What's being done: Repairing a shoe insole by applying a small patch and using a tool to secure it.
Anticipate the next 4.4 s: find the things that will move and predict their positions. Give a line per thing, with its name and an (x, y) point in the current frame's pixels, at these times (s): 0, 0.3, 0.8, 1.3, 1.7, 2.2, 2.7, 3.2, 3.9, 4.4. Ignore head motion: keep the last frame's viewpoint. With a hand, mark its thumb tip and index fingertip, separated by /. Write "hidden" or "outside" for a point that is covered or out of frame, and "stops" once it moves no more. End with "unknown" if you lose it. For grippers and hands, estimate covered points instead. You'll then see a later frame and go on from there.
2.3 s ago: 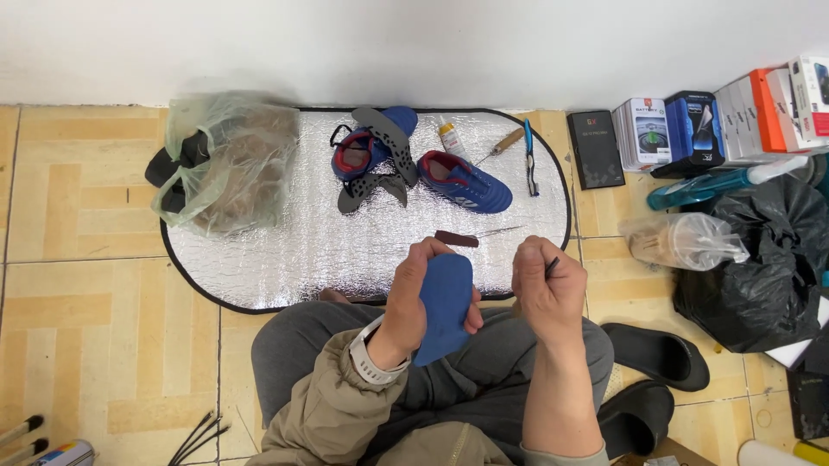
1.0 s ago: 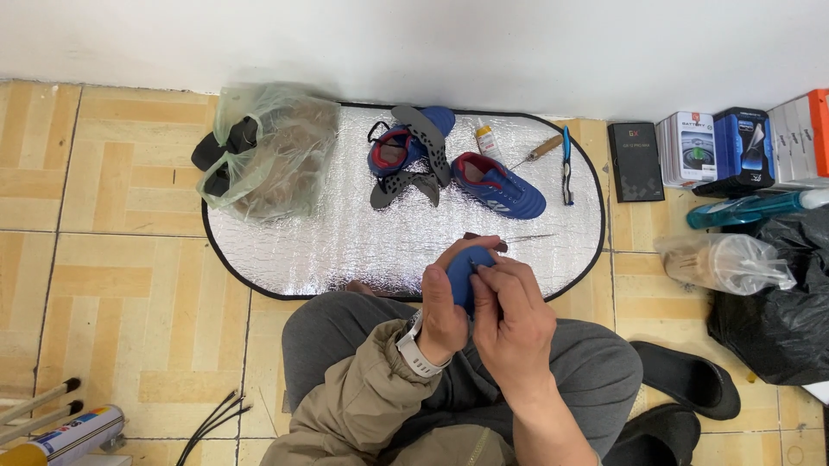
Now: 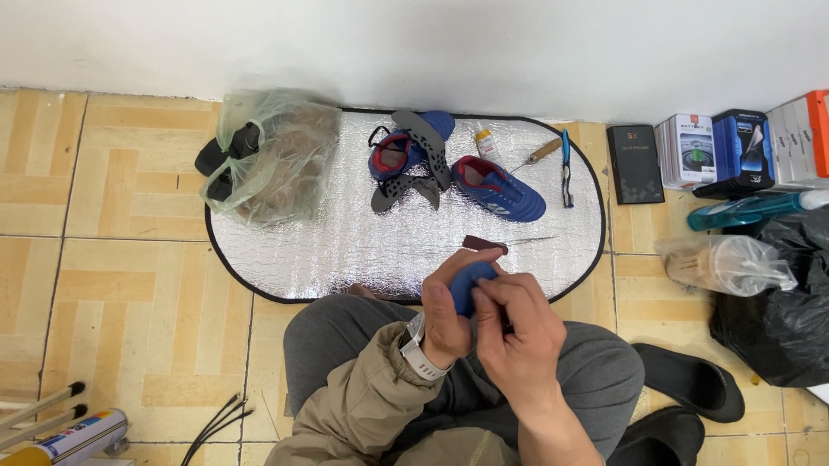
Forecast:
blue shoe insole: (466, 293) (466, 295) (468, 290) (471, 291) (474, 293) (478, 296) (478, 295) (479, 304) (490, 306) (507, 310)
small thin dark metal tool: (475, 283) (482, 281) (465, 292) (474, 289) (480, 286) (513, 271) (506, 272) (527, 268) hidden hidden
left hand: (443, 283)/(502, 254) (441, 287)/(502, 258) (441, 285)/(503, 258) (447, 282)/(507, 259) (455, 283)/(508, 260) (446, 283)/(501, 253) (437, 276)/(501, 245) (442, 258)/(508, 246) (454, 257)/(515, 250) (492, 275)/(532, 261)
right hand: (498, 287)/(500, 284) (502, 283)/(503, 283) (503, 285)/(503, 285) (504, 282)/(503, 285) (506, 282)/(505, 285) (514, 274)/(510, 280) (508, 273)/(505, 274) (531, 267)/(524, 267) (506, 284)/(522, 265) (528, 262)/(518, 282)

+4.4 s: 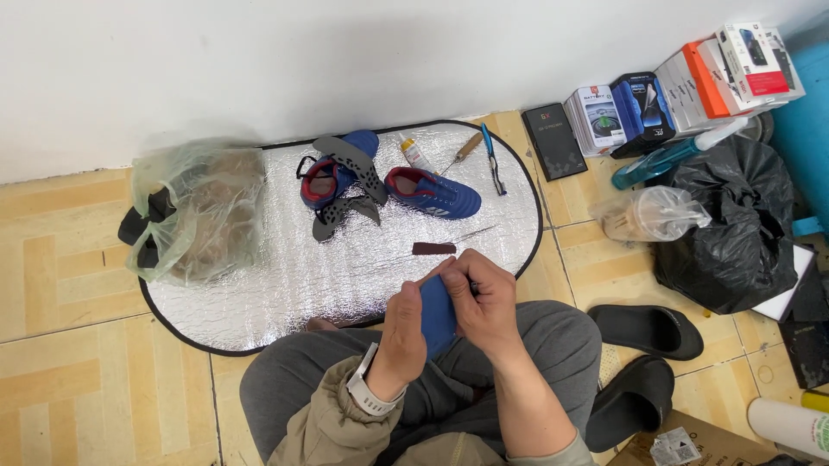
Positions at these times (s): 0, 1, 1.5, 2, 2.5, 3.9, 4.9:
blue shoe insole: (437, 317) (437, 317) (436, 322) (439, 321) (436, 322) (421, 308) (436, 408)
left hand: (411, 288)/(453, 263) (409, 282)/(449, 280) (408, 280)/(449, 251) (406, 280)/(447, 249) (405, 280)/(447, 247) (378, 260)/(439, 256) (365, 340)/(443, 328)
right hand: (445, 267)/(443, 287) (446, 263)/(442, 285) (437, 293)/(441, 283) (468, 261)/(447, 289) (443, 282)/(432, 286) (455, 303)/(456, 300) (445, 285)/(455, 281)

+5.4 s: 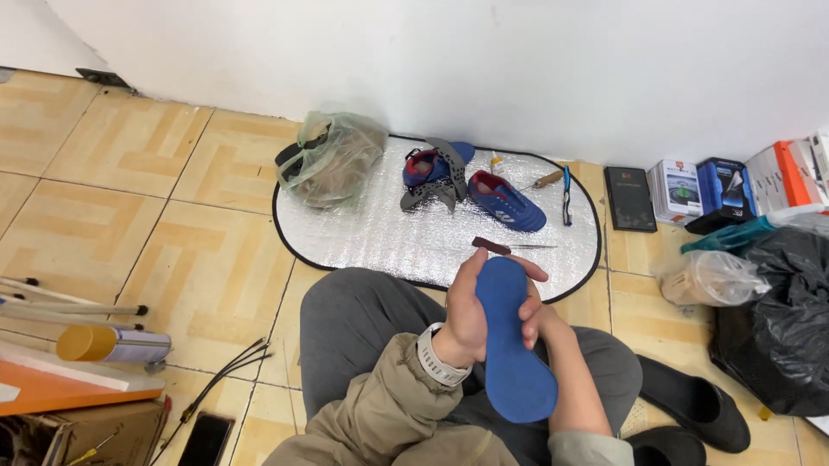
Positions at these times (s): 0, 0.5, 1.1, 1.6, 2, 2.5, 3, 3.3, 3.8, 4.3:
blue shoe insole: (510, 339) (504, 281) (472, 199) (460, 191) (458, 191) (456, 196) (447, 194) (470, 192) (482, 259) (475, 271)
small thin dark metal tool: (515, 284) (542, 289) (493, 191) (472, 185) (463, 193) (468, 193) (528, 198) (532, 232) (537, 281) (532, 291)
left hand: (478, 247)/(541, 273) (488, 215)/(539, 226) (443, 161)/(495, 159) (430, 172)/(481, 159) (429, 175)/(479, 163) (427, 178)/(477, 165) (401, 170)/(446, 158) (406, 169)/(442, 195) (401, 134)/(416, 184) (392, 138)/(416, 182)
right hand: (513, 314)/(511, 303) (548, 302)/(539, 296) (501, 210)/(498, 187) (481, 205)/(481, 183) (475, 211)/(470, 198) (475, 214)/(472, 199) (518, 217)/(516, 205) (479, 238)/(513, 204) (498, 286)/(501, 283) (494, 299)/(497, 295)

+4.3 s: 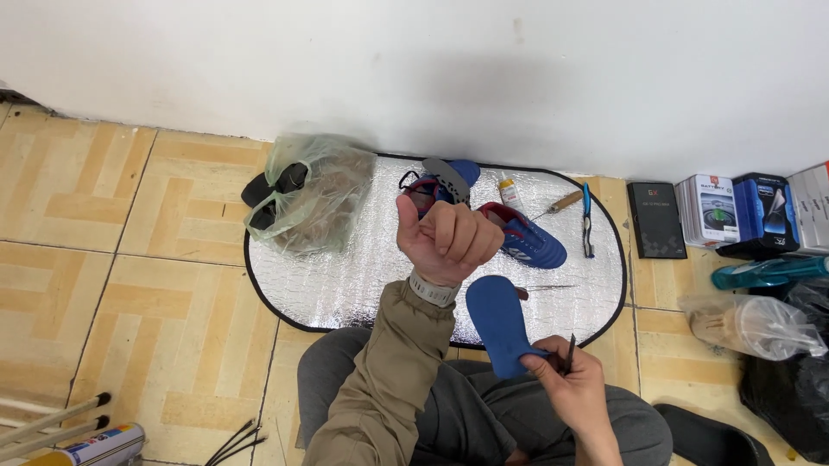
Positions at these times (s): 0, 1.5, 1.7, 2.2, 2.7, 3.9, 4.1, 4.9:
blue shoe insole: (500, 325) (485, 312) stops
small thin dark metal tool: (570, 352) (560, 296) (522, 293) (515, 274) (504, 282) (489, 297) (488, 296) (497, 297)
left hand: (401, 197)/(435, 254) (435, 273)/(496, 231) (458, 280)/(509, 244) (462, 287)/(504, 245) (465, 294)/(503, 247) (469, 302)/(507, 255) (472, 304)/(508, 257) (476, 308)/(509, 261)
right hand: (524, 360)/(527, 355) (563, 319)/(563, 301) (528, 312)/(529, 298) (528, 303)/(523, 279) (515, 310)/(507, 290) (511, 320)/(501, 296) (511, 319)/(504, 295) (516, 318)/(512, 298)

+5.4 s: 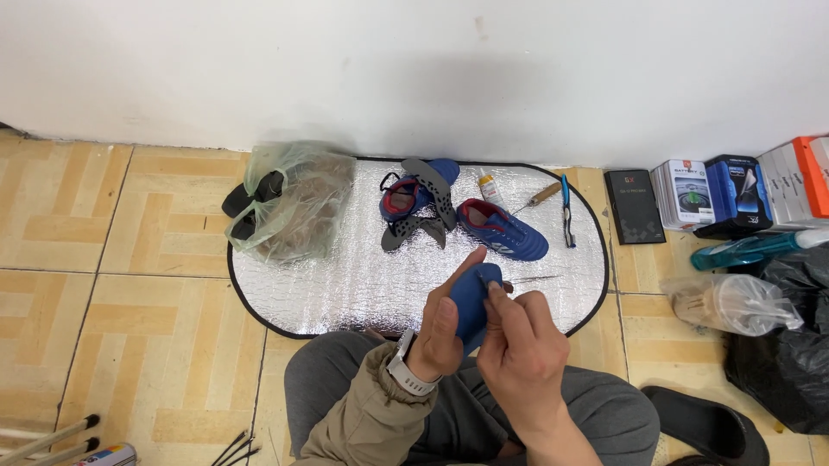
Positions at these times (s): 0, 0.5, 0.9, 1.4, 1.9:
small thin dark metal tool: (487, 282) (492, 283) (476, 290) (491, 286) (475, 302)
left hand: (449, 304)/(483, 254) (452, 309)/(479, 254) (455, 311)/(484, 255) (456, 315)/(480, 260) (458, 322)/(485, 266)
right hand: (499, 305)/(495, 288) (493, 306)/(491, 292) (486, 308)/(485, 296) (493, 308)/(491, 297) (483, 323)/(481, 306)

